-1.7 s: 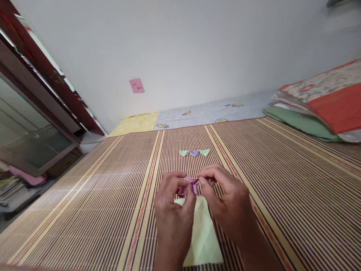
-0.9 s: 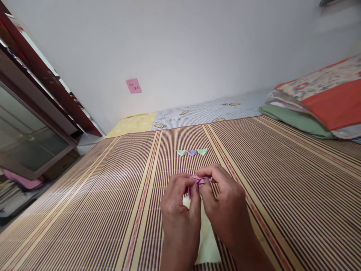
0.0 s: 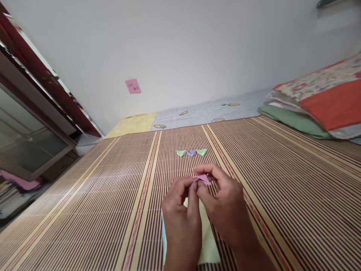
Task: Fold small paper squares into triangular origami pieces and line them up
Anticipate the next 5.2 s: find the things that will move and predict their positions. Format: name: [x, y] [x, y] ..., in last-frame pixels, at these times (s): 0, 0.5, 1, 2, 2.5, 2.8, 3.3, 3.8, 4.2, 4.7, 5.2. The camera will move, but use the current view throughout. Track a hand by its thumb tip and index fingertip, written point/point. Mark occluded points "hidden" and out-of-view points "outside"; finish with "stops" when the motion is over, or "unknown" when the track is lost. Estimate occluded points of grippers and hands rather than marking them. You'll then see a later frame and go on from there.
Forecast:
pink origami piece: [201, 179] [199, 183] [190, 184] [195, 182] [195, 184] [196, 185] [197, 181] [195, 183] [193, 185] [184, 189] [184, 191]
left hand: [194, 185]/[202, 183] [195, 183]/[199, 179] [191, 183]/[195, 184] [191, 184]/[202, 182] [191, 183]/[199, 186] [193, 184]/[203, 186] [193, 182]/[191, 173] [191, 186]/[191, 175] [182, 175]/[191, 173] [174, 173]/[190, 178] [175, 174]/[186, 179]
right hand: [202, 181]/[194, 173] [204, 180]/[191, 168] [198, 181]/[189, 175] [203, 176]/[199, 182] [200, 176]/[199, 182] [201, 177]/[200, 184] [204, 174]/[203, 179] [204, 174]/[203, 179] [202, 176]/[201, 182] [191, 183]/[191, 188] [192, 187]/[183, 187]

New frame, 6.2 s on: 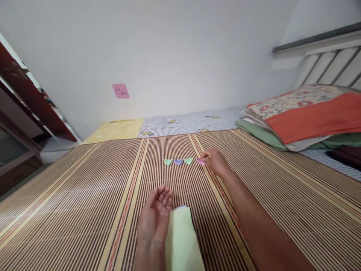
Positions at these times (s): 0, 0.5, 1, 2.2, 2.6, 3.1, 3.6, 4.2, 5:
pale yellow paper square: [182, 239] [182, 239] [182, 239] [182, 239] [182, 239] [182, 239] [182, 239] [182, 239] [172, 220]
left hand: [158, 189]/[161, 186] [156, 191]/[158, 186] [157, 192]/[159, 187] [157, 192]/[159, 187] [157, 191]/[159, 187] [157, 191]/[160, 187] [152, 191]/[154, 187] [112, 196]/[111, 193] [130, 190]/[132, 189]
right hand: [200, 157]/[202, 158] [196, 157]/[196, 153] unknown

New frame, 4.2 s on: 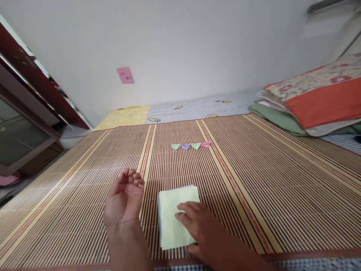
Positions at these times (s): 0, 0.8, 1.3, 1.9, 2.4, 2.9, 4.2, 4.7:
pale yellow paper square: [178, 217] [180, 195] [179, 170] [182, 166] [176, 161] [181, 167] [189, 186] [188, 184]
left hand: [126, 174]/[125, 171] [141, 170]/[143, 168] [172, 169]/[173, 167] [169, 167]/[168, 177] [166, 165]/[154, 160] [181, 167]/[176, 162] [187, 173]/[186, 181] [180, 171]/[177, 179]
right hand: [185, 249]/[174, 221] [188, 195]/[191, 204] [194, 156]/[192, 162] [201, 161]/[201, 165] [195, 162]/[200, 165] [194, 159]/[196, 165] [193, 169]/[196, 180] [197, 170]/[200, 180]

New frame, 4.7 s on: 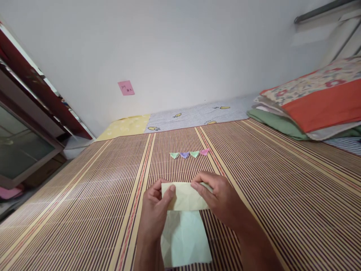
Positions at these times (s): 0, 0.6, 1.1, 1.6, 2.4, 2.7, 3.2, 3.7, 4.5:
pale yellow paper square: [185, 196] [188, 179] [177, 175] [173, 176] [174, 170] [172, 175] [167, 178] stops
left hand: [176, 184]/[173, 192] [185, 186]/[183, 188] [180, 179]/[179, 190] [174, 178]/[172, 179] [181, 178]/[180, 176] [182, 178]/[179, 177] [173, 176]/[170, 172] [174, 178]/[171, 172] [172, 182]/[168, 171]
right hand: [193, 182]/[196, 192] [203, 168]/[203, 176] [210, 165]/[208, 166] [195, 185]/[180, 180] [191, 173]/[194, 179] [187, 176]/[189, 182] [181, 179]/[186, 186] [188, 175]/[189, 177] [184, 188]/[179, 175]

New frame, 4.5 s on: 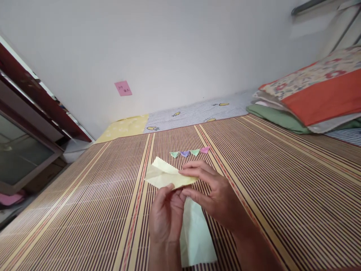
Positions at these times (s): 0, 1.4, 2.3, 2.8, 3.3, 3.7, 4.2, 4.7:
pale yellow paper square: [168, 175] [170, 184] [171, 183] [173, 184] [175, 181] [179, 181] [167, 182] [171, 184]
left hand: [173, 182]/[168, 171] [178, 178]/[166, 167] [184, 177]/[173, 168] [181, 177]/[175, 168] [185, 179]/[181, 172] [192, 180]/[188, 174] [182, 178]/[175, 171] [176, 179]/[171, 174]
right hand: [186, 188]/[180, 174] [191, 174]/[188, 178] [188, 173]/[195, 183] [186, 176]/[195, 184] [185, 180]/[199, 189] [189, 179]/[203, 190] [192, 175]/[194, 178] [189, 178]/[194, 185]

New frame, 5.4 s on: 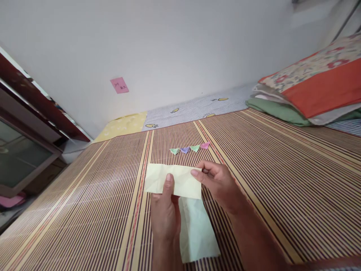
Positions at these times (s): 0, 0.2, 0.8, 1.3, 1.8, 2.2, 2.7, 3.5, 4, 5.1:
pale yellow paper square: [174, 181] [173, 181] [166, 181] [165, 182] [166, 177] [167, 178] [168, 177] [164, 177] [172, 175] [174, 170]
left hand: [174, 173]/[163, 162] [173, 175]/[164, 162] [174, 174]/[159, 163] [170, 174]/[157, 164] [179, 177]/[171, 167] [177, 175]/[171, 165] [181, 176]/[180, 177] [175, 175]/[170, 169] [182, 177]/[184, 180] [182, 178]/[182, 176]
right hand: [190, 172]/[194, 178] [190, 171]/[194, 179] [187, 171]/[190, 180] [193, 185]/[182, 182] [188, 174]/[191, 183] [191, 172]/[193, 183] [190, 172]/[193, 182] [187, 169]/[189, 162] [185, 184]/[188, 188] [181, 179]/[185, 187]

